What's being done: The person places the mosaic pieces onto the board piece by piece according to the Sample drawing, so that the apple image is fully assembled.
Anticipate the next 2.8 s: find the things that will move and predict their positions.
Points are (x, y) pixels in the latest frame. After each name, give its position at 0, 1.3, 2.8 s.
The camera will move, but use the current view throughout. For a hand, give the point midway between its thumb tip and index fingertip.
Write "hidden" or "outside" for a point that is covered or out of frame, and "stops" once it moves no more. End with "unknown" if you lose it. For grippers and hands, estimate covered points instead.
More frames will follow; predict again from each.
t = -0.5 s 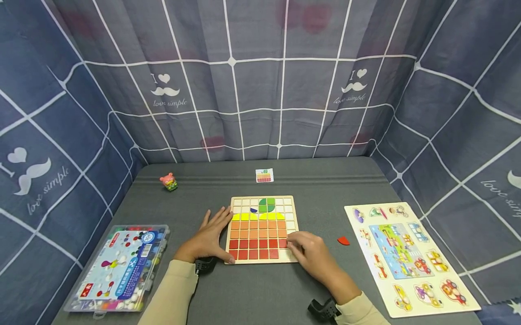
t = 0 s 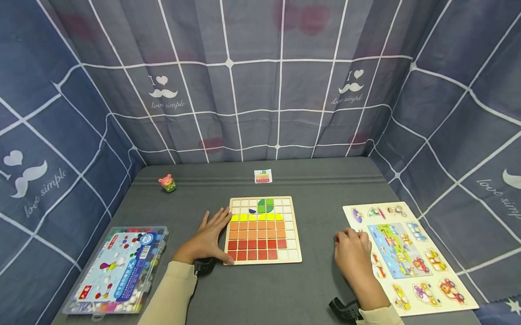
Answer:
right hand: (336, 242) (277, 259) (282, 256)

